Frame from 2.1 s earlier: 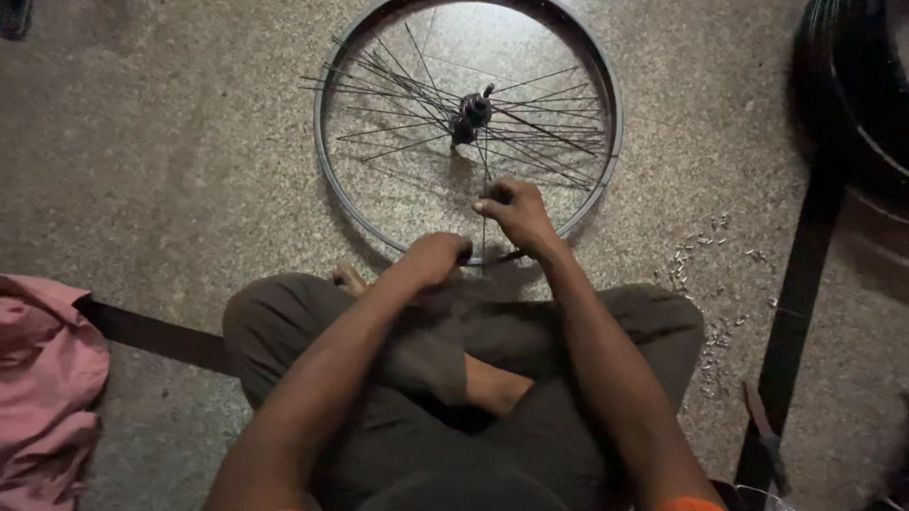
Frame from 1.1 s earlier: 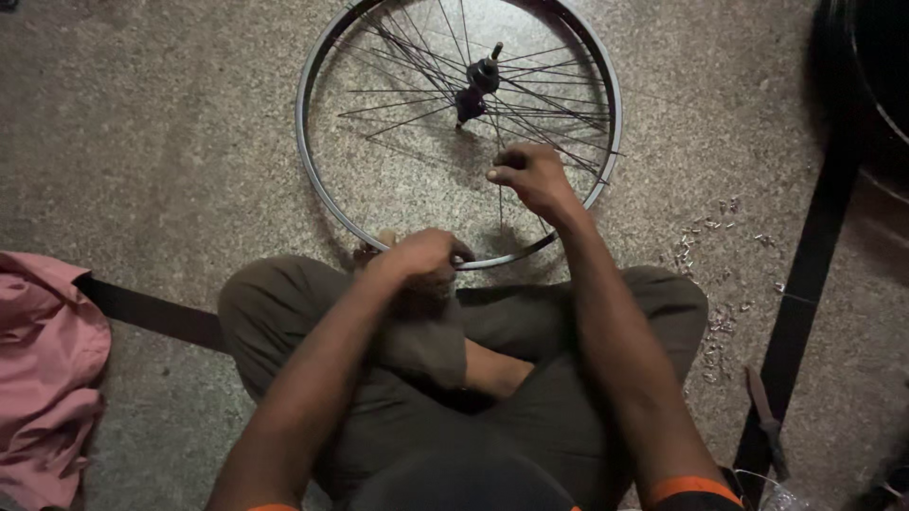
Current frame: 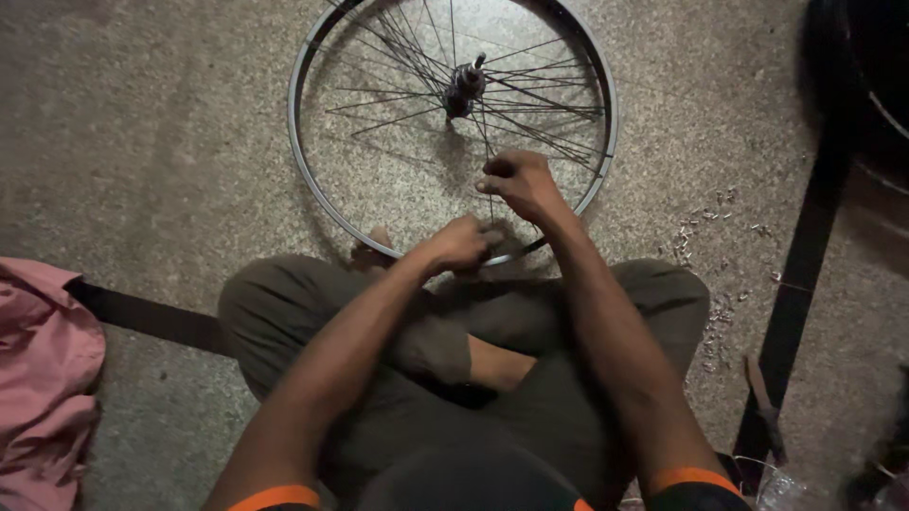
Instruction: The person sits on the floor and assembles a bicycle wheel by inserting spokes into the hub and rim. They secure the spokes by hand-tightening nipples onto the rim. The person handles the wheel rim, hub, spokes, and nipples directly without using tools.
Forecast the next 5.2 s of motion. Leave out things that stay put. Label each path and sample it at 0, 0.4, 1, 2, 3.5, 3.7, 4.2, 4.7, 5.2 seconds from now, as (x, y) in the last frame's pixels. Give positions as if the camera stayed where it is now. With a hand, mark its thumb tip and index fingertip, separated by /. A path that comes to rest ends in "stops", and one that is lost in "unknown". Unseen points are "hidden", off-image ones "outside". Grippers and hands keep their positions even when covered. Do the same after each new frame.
bicycle wheel with silver rim, black hub and spokes: (459, 105) (458, 104) (456, 101) (450, 97) (464, 109) (464, 115) (462, 113) (465, 124) (449, 123)
handful of small silver spoke nipples: hidden hidden hidden hidden hidden hidden (761, 290) (825, 298) (622, 242)
left hand: (498, 239)/(490, 247) (493, 246)/(494, 245) (501, 245)/(490, 246) (498, 242)/(483, 248) (502, 246)/(483, 258) (503, 249)/(480, 265) stops
right hand: (482, 186)/(489, 176) (482, 188)/(489, 175) (481, 188)/(489, 179) (514, 200)/(507, 200) (699, 271)/(711, 264) (706, 273)/(711, 270) (758, 254)/(755, 270) (847, 278)/(848, 265) (646, 217)/(637, 222)

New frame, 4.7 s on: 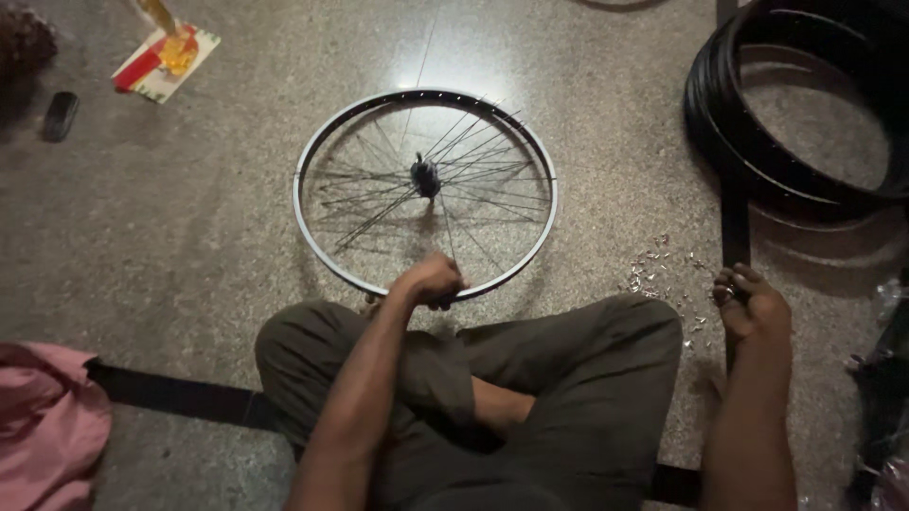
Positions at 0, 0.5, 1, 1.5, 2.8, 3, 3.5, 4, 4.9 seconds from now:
bicycle wheel with silver rim, black hub and spokes: (426, 185) (414, 187) (404, 173) stops
handful of small silver spoke nipples: (731, 290) (564, 266) (461, 302) (460, 300) (462, 296) (458, 299) (462, 301) (461, 298) (454, 304)
left hand: (469, 282)/(455, 295) (461, 286)/(454, 299) (459, 271)/(450, 284) (457, 267)/(449, 279) (462, 257)/(452, 267) (461, 258)/(452, 274) (459, 256)/(449, 271) (458, 259)/(448, 272) (453, 266)/(447, 276)
right hand: (740, 270)/(738, 260) (577, 243)/(571, 248) (460, 295)/(458, 290) (462, 290)/(463, 287) (465, 289)/(465, 284) (468, 282)/(462, 287) (480, 284)/(467, 290) (462, 283)/(462, 281) (461, 287)/(457, 286)

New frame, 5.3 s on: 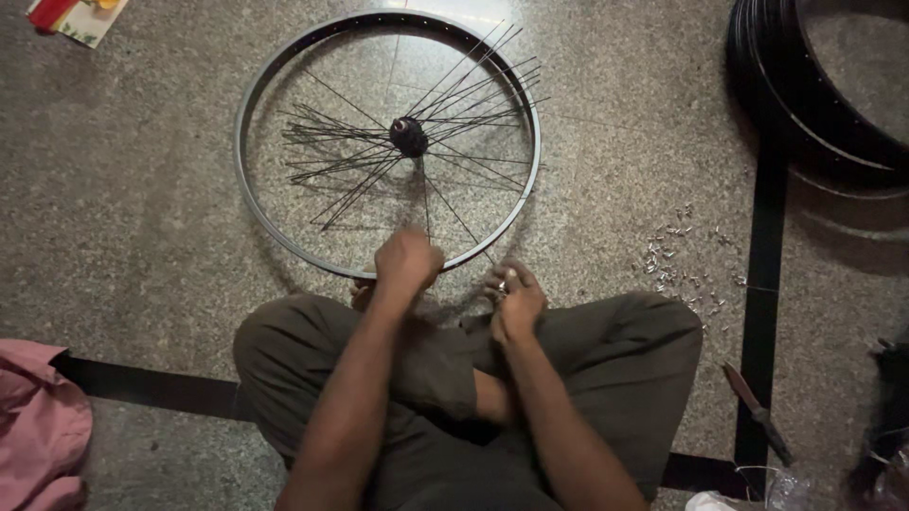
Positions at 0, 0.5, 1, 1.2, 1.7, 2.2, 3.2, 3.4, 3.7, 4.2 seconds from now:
handful of small silver spoke nipples: (503, 285) (507, 288) (507, 285) (497, 284) (492, 285) (491, 286) (477, 280) (483, 275) stops
left hand: (430, 249)/(419, 242) (492, 254)/(478, 244) (482, 253)/(474, 243) (479, 253)/(472, 245) (483, 255)/(473, 247) (482, 256)/(474, 245) (467, 247)/(461, 237) stops
right hand: (509, 272)/(507, 264) (511, 270)/(513, 264) (514, 257)/(509, 261) (499, 272)/(500, 260) (494, 272)/(493, 263) (497, 272)/(498, 262) (494, 249)/(473, 256) (488, 254)/(491, 244) stops

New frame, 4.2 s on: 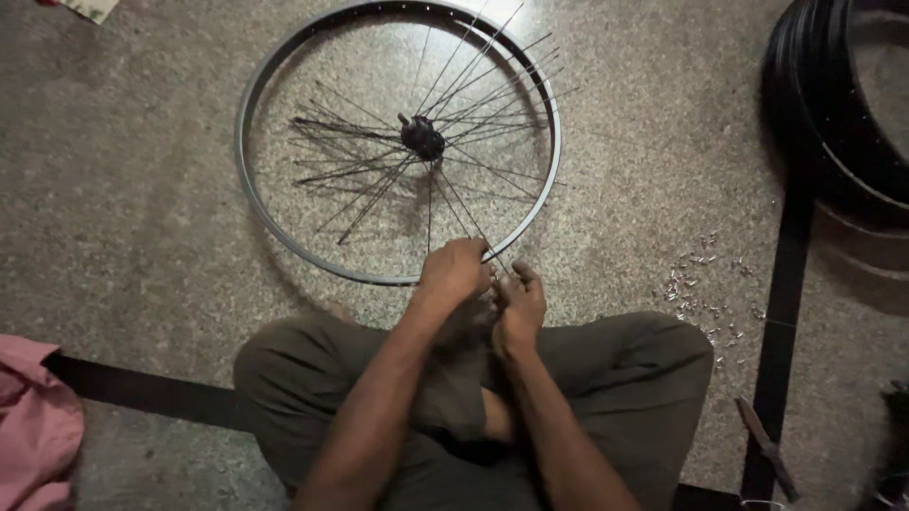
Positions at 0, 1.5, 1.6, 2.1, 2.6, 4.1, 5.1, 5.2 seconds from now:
bicycle wheel with silver rim, black hub and spokes: (409, 141) (406, 161) (404, 161) (398, 162) (392, 166) (399, 170) (412, 150) (411, 148)
handful of small silver spoke nipples: (503, 297) hidden hidden hidden hidden (545, 264) (490, 300) (491, 298)
left hand: (484, 266)/(480, 253) (447, 207)/(442, 198) (446, 206)/(443, 197) (451, 201)/(447, 197) (456, 211)/(457, 197) (476, 279)/(468, 285) (479, 252)/(466, 247) (480, 252)/(468, 247)
right hand: (508, 277)/(514, 264) (488, 227)/(492, 216) (473, 190)/(477, 165) (450, 123)/(458, 122) (518, 252)/(511, 234) (561, 241)/(554, 239) (487, 288)/(487, 281) (489, 286)/(490, 280)

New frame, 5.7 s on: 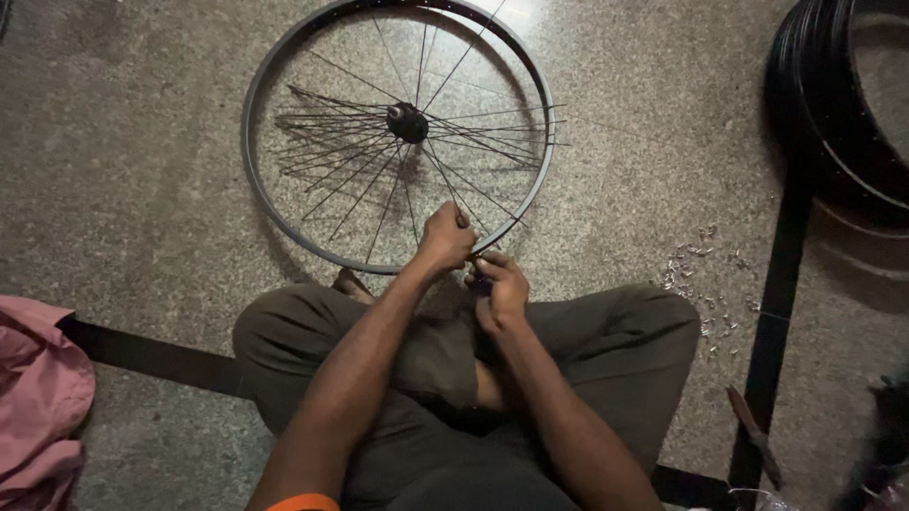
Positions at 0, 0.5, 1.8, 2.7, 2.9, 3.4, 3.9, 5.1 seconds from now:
bicycle wheel with silver rim, black hub and spokes: (402, 128) (401, 126) (399, 124) (404, 128) (388, 130) (383, 133) (390, 129) (401, 122)
handful of small silver spoke nipples: (481, 281) (483, 274) (481, 271) (480, 272) (505, 264) (510, 260) (516, 258) (488, 268)
left hand: (475, 230)/(460, 224) (477, 227)/(461, 222) (474, 229)/(462, 222) (470, 232)/(458, 224) (441, 226)/(436, 218) (480, 229)/(464, 235) (474, 220)/(466, 222) (478, 220)/(467, 223)
right hand: (483, 263)/(484, 255) (486, 260)/(486, 252) (479, 256)/(485, 239) (488, 258)/(483, 255) (506, 255)/(510, 241) (520, 242)/(521, 234) (521, 235)/(522, 239) (489, 257)/(487, 251)

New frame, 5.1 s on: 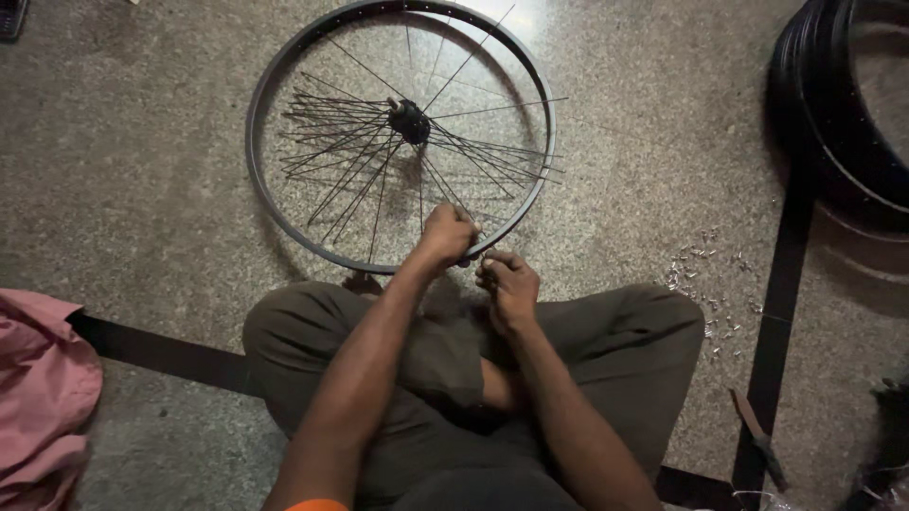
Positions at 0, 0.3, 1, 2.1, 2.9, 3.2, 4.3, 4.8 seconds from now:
left hand: (480, 225)/(469, 228) (480, 226)/(469, 229) (480, 225)/(470, 232) (448, 227)/(437, 222) (445, 156)/(443, 164) (444, 155)/(442, 161) (436, 163)/(431, 162) (432, 152)/(444, 154)
right hand: (490, 261)/(489, 255) (494, 251)/(488, 250) (494, 256)/(492, 252) (525, 236)/(526, 233) (473, 104)/(478, 96) (455, 74)/(460, 73) (446, 110)/(452, 113) (442, 149)/(452, 154)

